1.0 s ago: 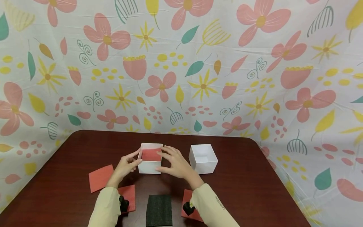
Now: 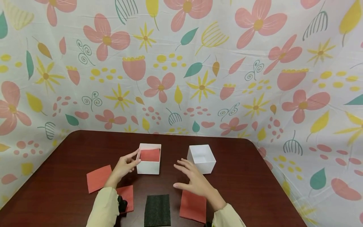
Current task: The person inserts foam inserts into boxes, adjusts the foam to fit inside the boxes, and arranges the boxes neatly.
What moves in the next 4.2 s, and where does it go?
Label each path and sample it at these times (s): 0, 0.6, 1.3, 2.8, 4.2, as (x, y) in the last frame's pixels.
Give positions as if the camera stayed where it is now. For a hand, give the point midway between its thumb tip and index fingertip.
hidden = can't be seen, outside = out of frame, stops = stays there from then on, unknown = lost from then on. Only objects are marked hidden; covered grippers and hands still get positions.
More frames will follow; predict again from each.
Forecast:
red foam square: (192, 206) (192, 206) (192, 206) (195, 202) (181, 172)

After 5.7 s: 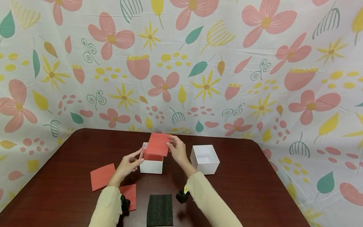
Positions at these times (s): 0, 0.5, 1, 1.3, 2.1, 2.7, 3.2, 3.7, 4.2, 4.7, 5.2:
red foam square: (159, 144) (152, 150) (152, 151) (152, 150) (151, 151) (150, 154) (150, 154) (150, 154) (151, 154) stops
right hand: (173, 140) (165, 144) (165, 148) (163, 151) (159, 157) (156, 162) (157, 165) (155, 164) (157, 160) (163, 157) (173, 155)

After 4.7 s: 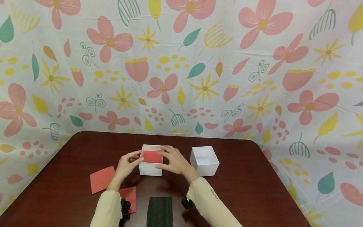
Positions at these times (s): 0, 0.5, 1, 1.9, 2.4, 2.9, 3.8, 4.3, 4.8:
left hand: (149, 155) (148, 154) (152, 158) (154, 164) (156, 165) (156, 166) (151, 170) (140, 172) (125, 171)
right hand: (162, 159) (172, 156) (189, 155) (215, 154) (217, 155) (216, 157) (221, 157) stops

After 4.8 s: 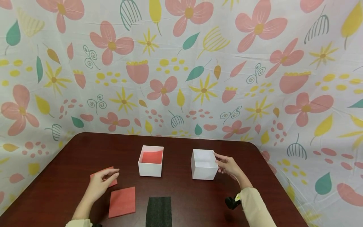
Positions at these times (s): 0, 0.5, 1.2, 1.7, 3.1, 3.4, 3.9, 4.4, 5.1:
red foam square: (105, 177) (105, 177) (104, 179) (104, 179) (104, 177) (105, 176) (108, 173) (116, 168) (139, 162)
left hand: (125, 171) (112, 170) (110, 179) (109, 182) (105, 179) (103, 179) (109, 168) (116, 163) (135, 162)

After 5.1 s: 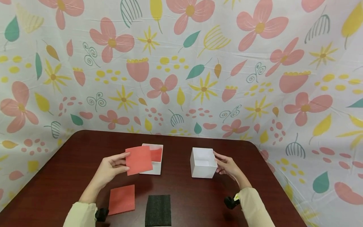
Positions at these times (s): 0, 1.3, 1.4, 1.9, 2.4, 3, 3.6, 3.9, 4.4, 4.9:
red foam square: (139, 160) (182, 156) (185, 155) (194, 153) (200, 154) (203, 155) (205, 157) stops
left hand: (135, 160) (181, 154) (184, 153) (193, 151) (200, 153) (203, 152) (204, 155) (204, 156) (205, 156) (213, 162)

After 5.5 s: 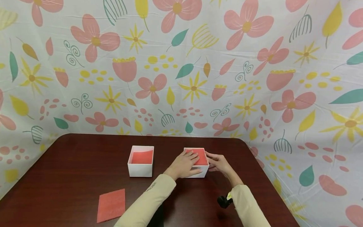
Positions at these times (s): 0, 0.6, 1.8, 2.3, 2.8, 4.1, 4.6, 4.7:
left hand: (206, 164) (208, 166) (210, 170) (209, 167) (203, 169) (179, 178) (166, 184) (162, 186)

